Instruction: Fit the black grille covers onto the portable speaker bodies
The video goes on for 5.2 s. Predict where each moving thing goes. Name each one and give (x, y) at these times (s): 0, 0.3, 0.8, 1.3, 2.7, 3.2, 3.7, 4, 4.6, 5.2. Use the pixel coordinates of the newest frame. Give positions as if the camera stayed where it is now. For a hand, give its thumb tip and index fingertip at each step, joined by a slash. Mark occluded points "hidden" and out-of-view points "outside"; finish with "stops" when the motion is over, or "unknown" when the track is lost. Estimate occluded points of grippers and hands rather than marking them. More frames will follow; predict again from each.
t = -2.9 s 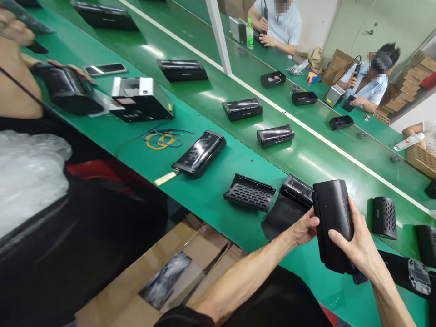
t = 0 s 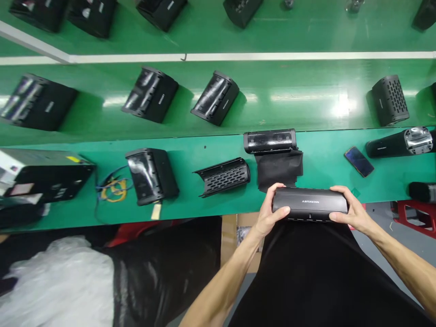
black portable speaker with grille: (310, 203) (311, 204) (315, 202) (311, 197) (323, 111) (340, 93) (363, 92) stops
black portable speaker with grille: hidden hidden hidden hidden (366, 185) (366, 185) (363, 189) (356, 188) (333, 173) (327, 173)
left hand: (288, 209)/(283, 188) (283, 217)/(279, 190) (289, 218)/(281, 191) (290, 216)/(283, 188) (289, 142)/(276, 125) unknown
right hand: (330, 215)/(330, 192) (333, 223)/(333, 186) (332, 220)/(332, 188) (330, 215)/(333, 187) (339, 134)/(336, 133) (351, 105)/(353, 109) (357, 206)/(360, 179) (353, 186)/(352, 168) (338, 165)/(334, 157) (333, 174)/(324, 171)

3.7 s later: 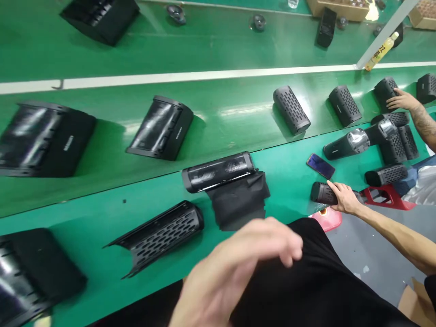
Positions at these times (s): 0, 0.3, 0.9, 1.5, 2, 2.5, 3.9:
black portable speaker with grille: (330, 193) (321, 200) (293, 196) (287, 197) (285, 198) (285, 194) (282, 188)
left hand: (237, 276)/(271, 225) (269, 204)/(272, 195) (292, 206)/(279, 182) (272, 209)/(280, 198) (265, 211)/(275, 204) (274, 207)/(276, 192) (285, 200)/(270, 182)
right hand: (330, 208)/(327, 182) (320, 195)/(317, 176) (301, 180)/(297, 171) (298, 191)/(290, 188) (296, 196)/(290, 188) (294, 192)/(286, 188) (290, 187)/(283, 184)

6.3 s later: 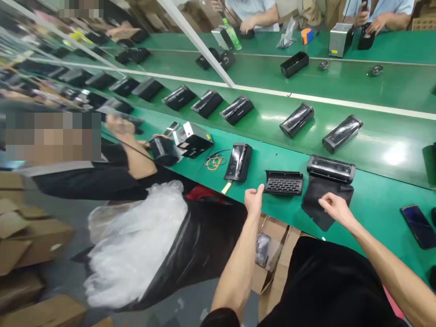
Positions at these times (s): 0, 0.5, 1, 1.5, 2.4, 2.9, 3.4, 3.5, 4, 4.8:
black perforated grille cover: (283, 183) (281, 184) (277, 183) (304, 216) (349, 215) (351, 215) (353, 219) (354, 220) (352, 218) (353, 222)
black mesh fabric sheet: (324, 203) (324, 203) (324, 204) (351, 218) (350, 217) (349, 217) (353, 220) (355, 220) (353, 219) (354, 222)
left hand: (261, 184)/(256, 193) (270, 181)/(264, 185) (261, 179)/(253, 182) (289, 206)/(286, 206) (336, 205)/(333, 201) (334, 215)/(334, 200) (337, 215)/(336, 204) (337, 216)/(337, 204) (336, 211)/(338, 200) (338, 211)/(338, 202)
right hand: (319, 199)/(323, 205) (346, 204)/(348, 210) (331, 223)/(332, 226) (356, 218)/(359, 222) (369, 217)/(371, 207) (368, 223)/(368, 211) (375, 219)/(380, 210) (374, 217)/(374, 214) (369, 220)/(373, 218) (379, 219)/(374, 216)

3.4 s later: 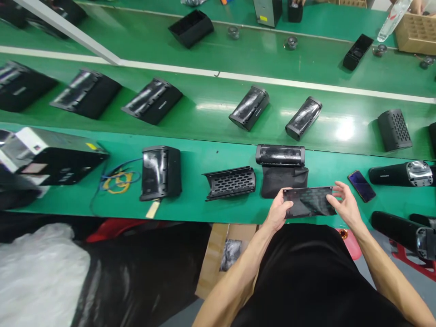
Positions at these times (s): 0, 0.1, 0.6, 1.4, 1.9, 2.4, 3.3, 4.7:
black portable speaker body: (304, 117) (304, 117) (304, 117) (304, 117) (304, 117) (304, 117) (304, 117) (317, 112)
black perforated grille cover: (309, 202) (310, 202) (308, 201) (309, 205) (308, 202) (307, 199) (304, 196) (251, 164)
black mesh fabric sheet: (309, 203) (310, 203) (308, 202) (308, 206) (308, 204) (307, 200) (304, 197) (256, 170)
left hand: (295, 203)/(293, 191) (294, 204)/(294, 191) (292, 200)/(294, 187) (292, 200)/(293, 190) (291, 199)/(293, 189) (290, 195)/(292, 186) (286, 190)/(291, 182) (234, 171)/(259, 152)
right hand: (328, 195)/(332, 185) (327, 194)/(328, 190) (323, 199)/(327, 195) (330, 195)/(327, 193) (329, 195)/(327, 193) (328, 191)/(327, 192) (326, 189)/(325, 189) (319, 111)/(321, 115)

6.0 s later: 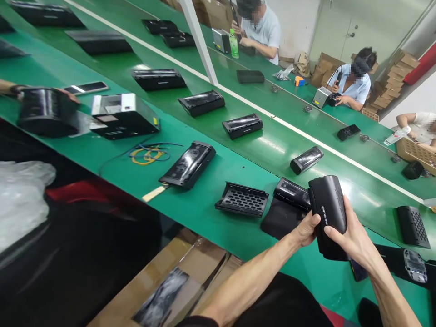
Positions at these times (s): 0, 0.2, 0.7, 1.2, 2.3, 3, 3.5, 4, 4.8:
black portable speaker body: (330, 216) (327, 220) (330, 210) (348, 228) (351, 232) (330, 262) (319, 264) (327, 258) (336, 235)
black perforated grille cover: (315, 218) (313, 220) (314, 213) (328, 236) (329, 250) (319, 281) (311, 276) (322, 263) (334, 237)
left hand: (317, 217)/(333, 207) (318, 216)/(333, 208) (324, 212)/(320, 202) (327, 211)/(323, 193) (317, 232)/(324, 237) (302, 260)/(299, 228) (292, 241)/(287, 236) (304, 229)/(299, 233) (307, 220)/(302, 216)
right hand: (325, 226)/(344, 196) (323, 227)/(341, 199) (324, 242)/(353, 222) (344, 253)/(358, 236) (331, 261)/(352, 226) (332, 294)/(337, 269) (331, 276)/(327, 262) (336, 278)/(331, 266) (349, 254)/(344, 248)

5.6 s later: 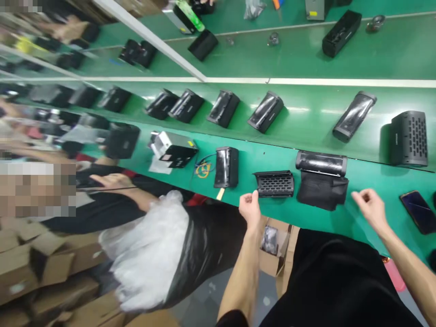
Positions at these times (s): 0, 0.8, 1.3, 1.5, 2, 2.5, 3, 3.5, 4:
black perforated grille cover: (275, 183) (311, 201) (336, 213) (339, 212) (340, 214) (340, 218) (342, 218) (344, 219) (345, 223)
black mesh fabric sheet: (322, 191) (365, 209) (351, 238) (340, 221) (341, 222) (345, 224) (349, 223) (351, 223) (352, 228)
right hand: (354, 191)/(360, 196) (371, 200)/(377, 207) (363, 217)/(359, 220) (358, 213)/(363, 217) (360, 211)/(366, 214) (365, 217)/(368, 223) (368, 213)/(374, 226) (371, 212)/(375, 225) (375, 218)/(376, 227)

